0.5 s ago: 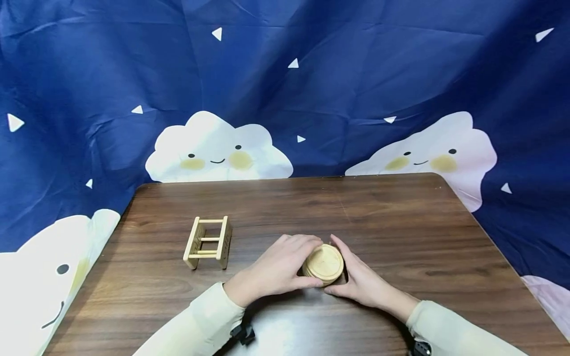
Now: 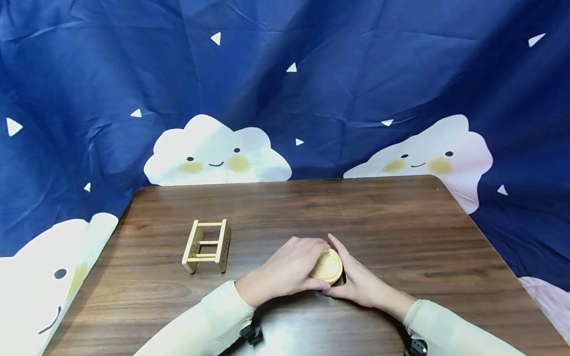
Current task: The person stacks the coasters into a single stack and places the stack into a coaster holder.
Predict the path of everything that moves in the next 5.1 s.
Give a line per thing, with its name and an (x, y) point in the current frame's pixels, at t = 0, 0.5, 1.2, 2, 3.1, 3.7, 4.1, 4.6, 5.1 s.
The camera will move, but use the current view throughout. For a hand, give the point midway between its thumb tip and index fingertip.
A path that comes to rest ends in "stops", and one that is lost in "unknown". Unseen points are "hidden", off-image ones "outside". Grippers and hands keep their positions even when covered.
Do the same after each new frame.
stack of round wooden coasters: (324, 267) (325, 266) (316, 267) (310, 269) (307, 257) (299, 247) (292, 246) (267, 247) (232, 238)
left hand: (335, 267) (334, 268) (324, 262) (313, 263) (300, 250) (288, 243) (280, 241) (259, 240) (226, 235)
right hand: (331, 260) (331, 261) (327, 264) (324, 268) (326, 252) (317, 243) (311, 242) (285, 239) (251, 231)

